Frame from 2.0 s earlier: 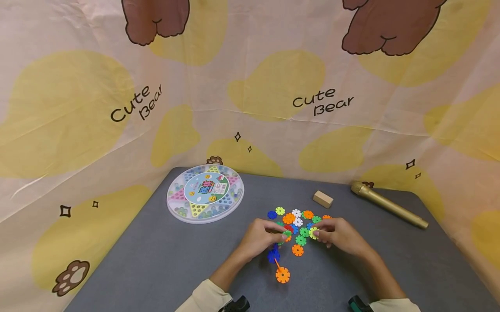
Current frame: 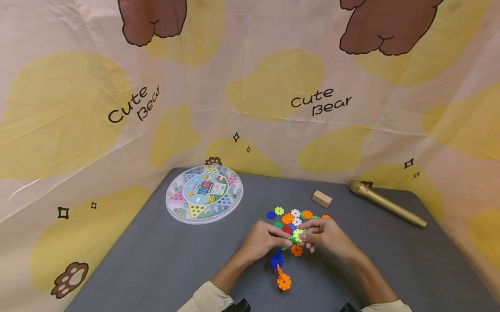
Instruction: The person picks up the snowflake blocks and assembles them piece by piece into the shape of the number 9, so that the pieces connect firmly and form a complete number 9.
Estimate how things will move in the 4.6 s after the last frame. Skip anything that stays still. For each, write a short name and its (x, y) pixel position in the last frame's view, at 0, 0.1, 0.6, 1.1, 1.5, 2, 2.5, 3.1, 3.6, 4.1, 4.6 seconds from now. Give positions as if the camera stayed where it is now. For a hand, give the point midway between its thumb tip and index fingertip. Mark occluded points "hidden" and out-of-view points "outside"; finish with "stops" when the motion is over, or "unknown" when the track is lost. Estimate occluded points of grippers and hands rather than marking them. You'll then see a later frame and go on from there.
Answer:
left hand: (290, 242) (290, 242) (291, 240) (291, 239) (289, 232) stops
right hand: (296, 234) (295, 234) (294, 234) (296, 231) (294, 234) (290, 237) (304, 230) (322, 219) (324, 218) (323, 221) (324, 227)

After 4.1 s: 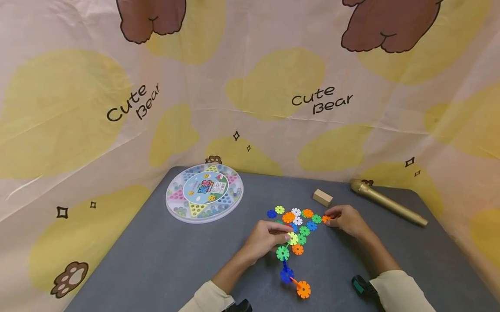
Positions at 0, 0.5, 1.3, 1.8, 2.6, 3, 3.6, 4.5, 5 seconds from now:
multicolored snowflake block chain: (285, 264) (284, 263) (283, 262) (282, 260) (283, 261) (285, 260) (283, 261) (274, 259) (273, 258)
orange snowflake block: (327, 219) (326, 227) (303, 229) (298, 229) (297, 231) (301, 232) (298, 231) (288, 232) (287, 231)
right hand: (324, 220) (324, 226) (302, 230) (298, 231) (296, 235) (294, 238) (296, 235) (295, 238) (297, 242)

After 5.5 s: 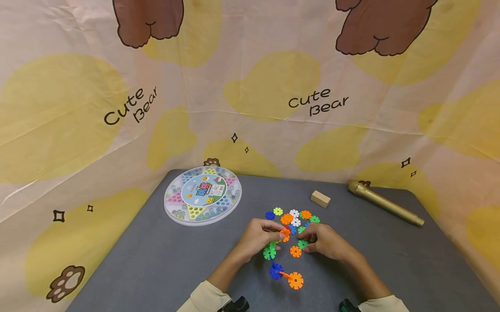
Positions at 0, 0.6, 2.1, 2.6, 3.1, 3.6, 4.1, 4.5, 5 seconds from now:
multicolored snowflake block chain: (271, 259) (273, 261) (274, 264) (276, 263) (279, 268) (275, 275) (270, 270) stops
orange snowflake block: (285, 232) (286, 233) (288, 239) (288, 236) (287, 243) (282, 248) (277, 242) stops
green snowflake block: (302, 244) (304, 236) (296, 237) (295, 235) (294, 237) (290, 243) (285, 238) stops
right hand: (297, 246) (301, 238) (293, 236) (292, 233) (292, 235) (288, 240) (291, 242) (289, 249) (291, 254)

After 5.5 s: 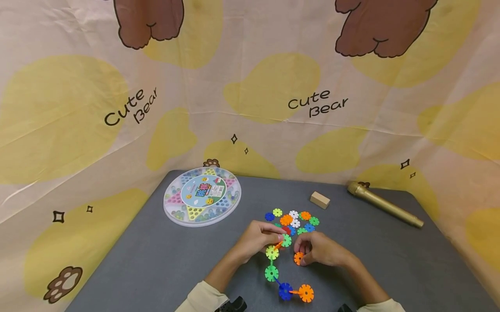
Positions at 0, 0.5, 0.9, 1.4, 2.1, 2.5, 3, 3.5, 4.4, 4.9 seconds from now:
orange snowflake block: (298, 258) (297, 241) (296, 237) (295, 237) (294, 238) (294, 236) (291, 235) (288, 239) (285, 235) (285, 235)
right hand: (295, 259) (294, 243) (293, 240) (291, 241) (289, 241) (289, 239) (290, 237) (287, 241) (303, 226) (311, 220)

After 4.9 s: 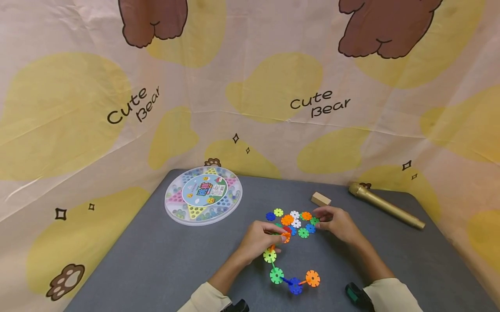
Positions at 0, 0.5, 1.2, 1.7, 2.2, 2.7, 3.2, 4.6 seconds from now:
yellow-green snowflake block: (270, 256) (269, 256) (268, 255) (268, 255) (268, 254) (270, 256) (269, 256) (269, 267)
orange snowflake block: (273, 248) (272, 248) (271, 248) (271, 248) (271, 247) (272, 248) (271, 249) (271, 258)
green snowflake block: (315, 221) (314, 221) (315, 224) (300, 229) (295, 232) (293, 233) (291, 234) (286, 236)
right hand: (312, 220) (311, 220) (311, 224) (297, 228) (291, 231) (289, 233) (288, 233) (293, 229)

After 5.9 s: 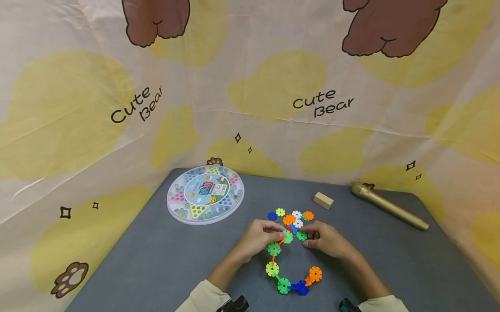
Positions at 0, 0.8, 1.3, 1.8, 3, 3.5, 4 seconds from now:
multicolored snowflake block chain: (272, 270) (272, 270) (272, 269) (273, 270) (271, 270) (281, 276) (282, 283)
yellow-green snowflake block: (272, 269) (272, 270) (272, 269) (273, 270) (271, 270) (281, 276) (282, 283)
orange snowflake block: (273, 259) (273, 260) (273, 259) (274, 259) (272, 259) (279, 264) (279, 273)
green snowflake block: (274, 249) (275, 250) (274, 249) (274, 249) (272, 249) (278, 254) (276, 262)
orange snowflake block: (281, 242) (281, 243) (281, 242) (280, 242) (279, 243) (282, 245) (280, 253)
green snowflake block: (287, 237) (288, 238) (287, 236) (287, 236) (286, 237) (289, 239) (286, 247)

